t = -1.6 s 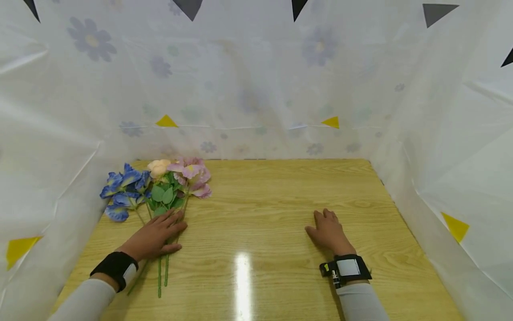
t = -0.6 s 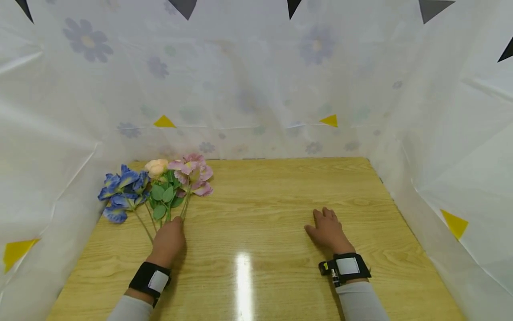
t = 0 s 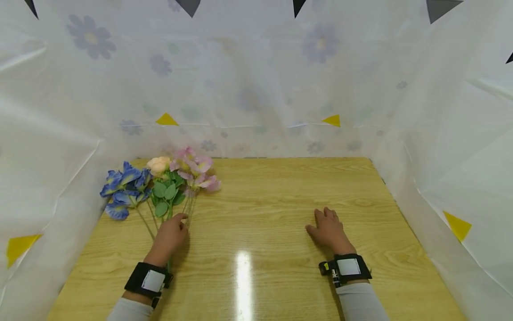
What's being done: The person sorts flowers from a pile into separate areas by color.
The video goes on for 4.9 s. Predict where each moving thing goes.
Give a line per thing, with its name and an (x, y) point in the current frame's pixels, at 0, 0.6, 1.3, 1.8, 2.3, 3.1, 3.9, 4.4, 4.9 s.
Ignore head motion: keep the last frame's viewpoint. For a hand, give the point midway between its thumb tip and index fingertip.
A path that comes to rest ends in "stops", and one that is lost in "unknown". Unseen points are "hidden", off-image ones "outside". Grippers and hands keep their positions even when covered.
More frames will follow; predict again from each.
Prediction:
pink iris flower: (196, 181) (201, 179) (224, 177) (264, 183) (273, 187) (369, 170) (365, 184) stops
peach rose with leaves: (168, 195) (168, 195) (168, 195) (168, 195) (168, 195) (168, 195) (172, 195) (171, 190) (179, 180)
left hand: (188, 222) (196, 220) (224, 223) (259, 233) (263, 237) (182, 233) (167, 249) (168, 243) (179, 237)

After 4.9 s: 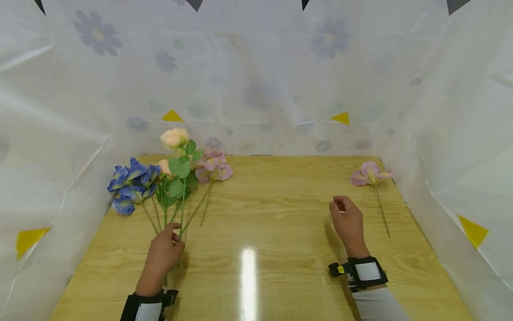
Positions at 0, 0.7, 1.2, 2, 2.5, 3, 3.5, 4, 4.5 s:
peach rose with leaves: (184, 177) (249, 180) (272, 186) (331, 183) (339, 195) stops
blue iris flower: (135, 188) (135, 188) (135, 188) (135, 188) (135, 188) (135, 188) (132, 187) (131, 179) (172, 161)
left hand: (183, 234) (243, 246) (262, 253) (188, 229) (162, 226) (157, 226) (144, 228) (148, 225) (186, 219)
right hand: (335, 200) (266, 211) (268, 217) (336, 204) (347, 215) (343, 212) (343, 212) (345, 209) (319, 203)

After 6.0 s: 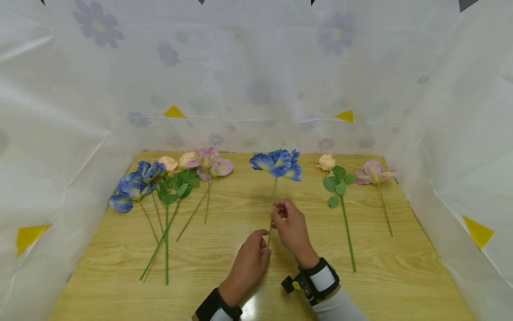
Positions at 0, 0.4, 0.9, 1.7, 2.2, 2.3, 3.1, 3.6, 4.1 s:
pink iris flower: (210, 177) (210, 177) (210, 177) (210, 177) (210, 176) (209, 177) (207, 174) (207, 169) (246, 170)
blue iris flower: (277, 177) (297, 163) (299, 174) stops
left hand: (270, 241) (242, 238) (206, 222) (203, 215) (201, 209) (201, 209) (204, 204) (214, 213) (248, 229)
right hand: (275, 208) (301, 188) (308, 195) (306, 190) (307, 192) (306, 192) (307, 192) (311, 193) (265, 201)

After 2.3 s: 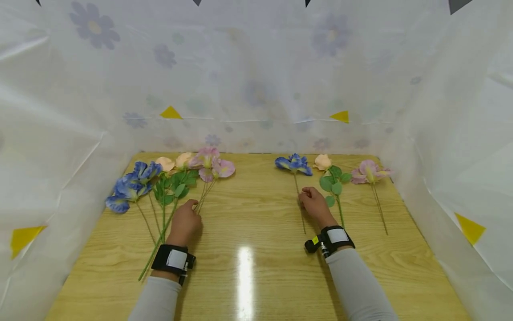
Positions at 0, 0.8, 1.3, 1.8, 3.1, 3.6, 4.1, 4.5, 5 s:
pink iris flower: (206, 177) (205, 174) (204, 169) (243, 170) (381, 160) (377, 177) (375, 183) stops
pink iris flower: (215, 180) (215, 180) (215, 180) (215, 180) (215, 180) (215, 180) (223, 187) (213, 182) (243, 178)
left hand: (198, 209) (201, 205) (211, 212) (245, 228) (211, 226) (191, 223) (188, 230) (194, 232) (231, 240)
right hand: (303, 191) (303, 191) (308, 193) (262, 200) (383, 178) (387, 192) (384, 189) (366, 190) (271, 210)

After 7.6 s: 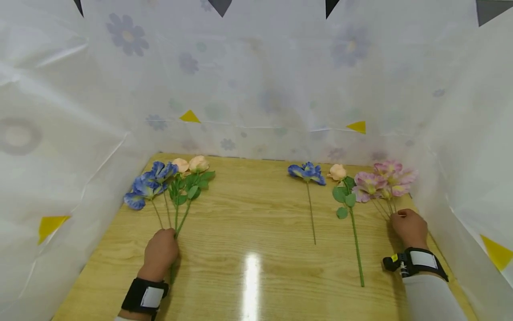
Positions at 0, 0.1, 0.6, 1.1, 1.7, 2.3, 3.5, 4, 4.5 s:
peach rose with leaves: (192, 194) (192, 195) (201, 196) (232, 188) (266, 190) (272, 195) (354, 194) stops
peach rose with leaves: (177, 197) (177, 197) (177, 197) (177, 197) (177, 197) (177, 197) (177, 197) (180, 197) (189, 195)
left hand: (176, 240) (176, 241) (185, 240) (220, 240) (252, 246) (262, 252) (177, 234) (173, 235) (181, 230)
right hand: (401, 214) (402, 213) (365, 199) (296, 204) (263, 207) (270, 211) (362, 209) (358, 207) (355, 205)

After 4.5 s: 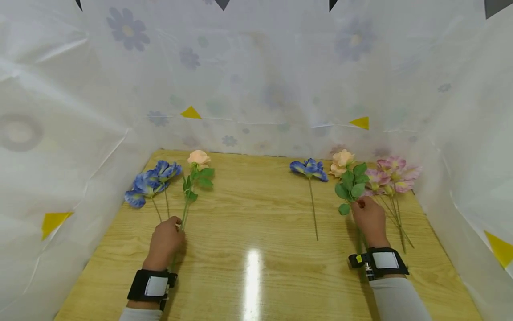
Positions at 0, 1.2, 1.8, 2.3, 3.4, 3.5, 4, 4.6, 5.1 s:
peach rose with leaves: (189, 193) (262, 187) (282, 187) (351, 178) (359, 184) (361, 185) stops
blue iris flower: (166, 182) (166, 182) (166, 182) (166, 182) (166, 182) (166, 182) (169, 182) (179, 182) (185, 176)
left hand: (182, 228) (261, 239) (266, 242) (202, 228) (165, 225) (165, 227) (172, 226) (171, 225) (180, 222)
right hand: (358, 202) (263, 210) (282, 212) (350, 199) (364, 200) (368, 199) (367, 206) (348, 213) (346, 214)

